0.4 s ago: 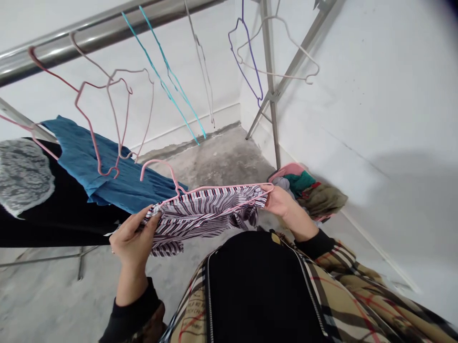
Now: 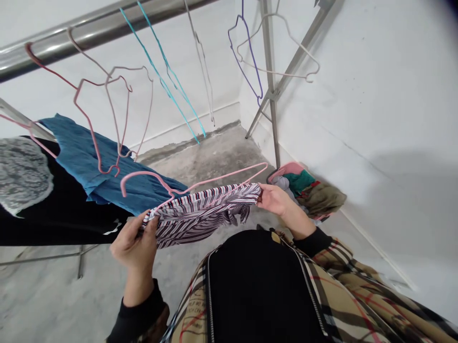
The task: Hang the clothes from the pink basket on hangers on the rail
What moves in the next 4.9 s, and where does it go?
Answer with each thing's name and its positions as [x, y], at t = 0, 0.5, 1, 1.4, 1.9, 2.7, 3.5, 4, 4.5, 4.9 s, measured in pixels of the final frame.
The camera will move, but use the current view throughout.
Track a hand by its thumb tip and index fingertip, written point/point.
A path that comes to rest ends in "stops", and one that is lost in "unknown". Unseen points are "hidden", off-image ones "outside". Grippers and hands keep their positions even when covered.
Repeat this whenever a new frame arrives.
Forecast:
striped shirt: [204, 213] [213, 212] [210, 212] [212, 212] [220, 211] [210, 214] [228, 215] [237, 214] [248, 223] [260, 220]
light pink hanger: [179, 194] [191, 204] [187, 204] [184, 209] [209, 201] [196, 202] [219, 188] [241, 191] [244, 203] [258, 198]
dark pink hanger with green tip: [100, 122] [100, 122] [100, 122] [100, 122] [100, 122] [100, 122] [100, 122] [100, 122] [108, 111] [174, 85]
pale pink wire hanger: [130, 108] [130, 108] [130, 108] [130, 108] [130, 108] [130, 108] [130, 108] [130, 108] [130, 108] [177, 84]
turquoise hanger: [172, 95] [172, 95] [172, 95] [172, 95] [172, 95] [172, 95] [172, 95] [172, 95] [172, 95] [185, 92]
left hand: [154, 218]/[149, 213] [163, 225]/[158, 220] [157, 224]/[153, 221] [162, 228]/[159, 221] [183, 228]/[183, 223] [179, 216]/[179, 214] [189, 216]/[191, 207] [156, 201]/[148, 185] [128, 116]/[104, 100] [184, 92]/[183, 83]

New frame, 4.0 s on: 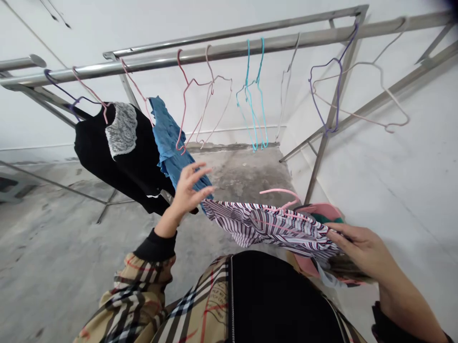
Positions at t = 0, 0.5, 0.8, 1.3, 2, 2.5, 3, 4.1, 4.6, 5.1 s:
striped shirt: [272, 229] [278, 242] [289, 244] [310, 247] [328, 228] [289, 200] [276, 182] hidden [213, 162] [209, 146]
light pink hanger: [283, 209] [285, 222] [306, 224] [351, 229] [370, 205] [323, 163] [289, 126] hidden [197, 92] [199, 87]
dark pink hanger with green tip: [192, 110] [201, 104] [261, 98] [346, 89] [347, 85] [347, 85] hidden hidden hidden hidden
pale pink wire hanger: [216, 110] [216, 110] [262, 99] [347, 90] [349, 84] hidden hidden hidden hidden hidden
turquoise hanger: [247, 114] [247, 114] [265, 106] [345, 97] stops
turquoise hanger: [258, 111] [258, 111] [267, 106] [350, 97] stops
grey wire hanger: [284, 100] [284, 100] [284, 100] [358, 93] [356, 88] hidden hidden hidden hidden hidden
purple hanger: [326, 93] [326, 93] [326, 93] [358, 94] [361, 92] stops
left hand: [213, 186]/[209, 170] [212, 111]/[201, 95] [265, 105]/[266, 99] [347, 94]/[351, 86] [293, 155]/[294, 153] [235, 154]/[235, 155] [225, 154]/[213, 140] [220, 236]/[221, 232] [219, 237]/[219, 233] [196, 212]/[196, 204]
right hand: [325, 232]/[318, 230] [332, 244]/[321, 243] [354, 254]/[338, 251] [393, 278]/[371, 270] [409, 256]/[393, 248] [361, 198]/[354, 197] [325, 161]/[323, 161] unknown

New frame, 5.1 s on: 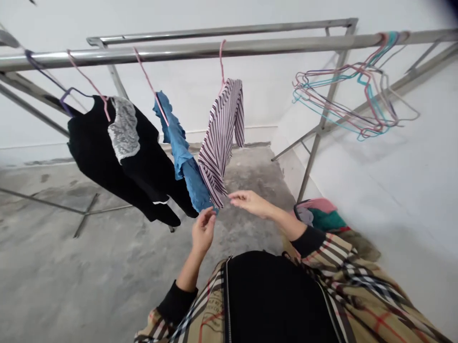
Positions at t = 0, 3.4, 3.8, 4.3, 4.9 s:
light grey shirt: [304, 215] [353, 205] [359, 176] [341, 153] [303, 143]
left hand: [214, 216]/[211, 208] [345, 191]/[339, 192] [321, 164]/[313, 161] [297, 182]/[298, 180] [253, 142]/[250, 144]
right hand: [231, 200]/[229, 195] [442, 186]/[432, 195] outside [443, 67]/outside [407, 60]/[435, 38]

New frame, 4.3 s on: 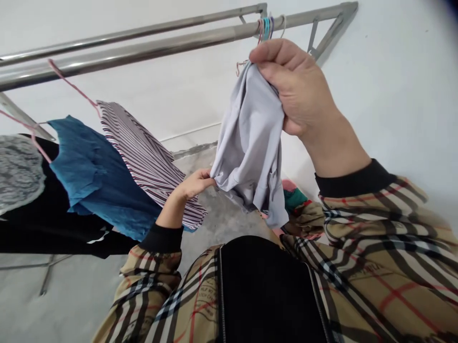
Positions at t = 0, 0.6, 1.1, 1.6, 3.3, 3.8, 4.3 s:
light grey shirt: [250, 148] [207, 150] [196, 157] [190, 162] [159, 202] [171, 252] [184, 244]
left hand: [219, 185]/[222, 182] [157, 159]/[158, 161] [133, 155]/[140, 161] [126, 158]/[132, 163] [75, 183]/[85, 191] [158, 229]/[162, 218] [163, 229]/[169, 215]
right hand: [252, 67]/[253, 58] [239, 60]/[230, 42] [234, 77]/[221, 65] [231, 97]/[217, 91] [214, 145]/[210, 144] [244, 121]/[243, 119] unknown

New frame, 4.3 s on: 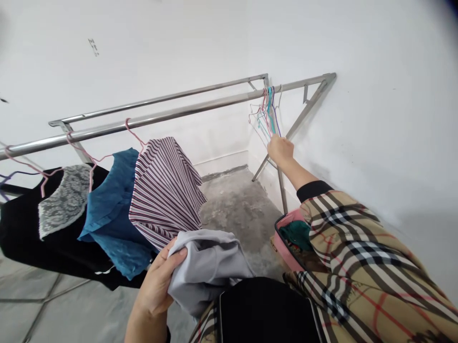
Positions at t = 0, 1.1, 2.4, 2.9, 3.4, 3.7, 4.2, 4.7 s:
light grey shirt: [208, 267] [212, 235] [238, 223] [236, 223] [212, 242] [209, 246] [220, 231] [222, 227]
dark pink hanger with green tip: hidden [267, 235] [264, 198] [281, 197] [232, 216] [210, 225] [211, 214] [211, 207]
left hand: [191, 248]/[194, 236] [198, 205]/[199, 202] [213, 205]/[220, 205] [213, 209]/[222, 208] unknown

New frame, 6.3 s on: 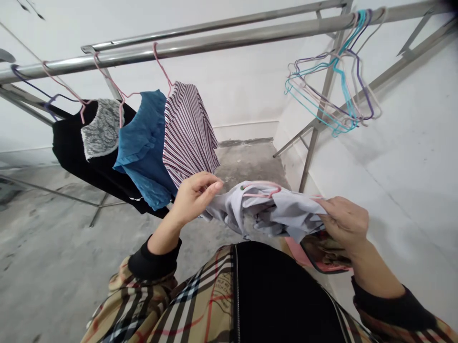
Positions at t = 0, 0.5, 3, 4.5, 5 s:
light grey shirt: [261, 210] [266, 207] [242, 123] [218, 130] [257, 142]
dark pink hanger with green tip: [266, 195] [278, 168] [246, 69] [214, 67] hidden
left hand: [223, 186]/[221, 195] [217, 177]/[217, 171] [202, 235]/[203, 230] [204, 111]/[201, 103] [271, 184]/[275, 173]
right hand: [316, 210]/[308, 202] [325, 196]/[319, 188] [237, 159]/[238, 156] [301, 235]/[296, 233] [319, 247]/[321, 248]

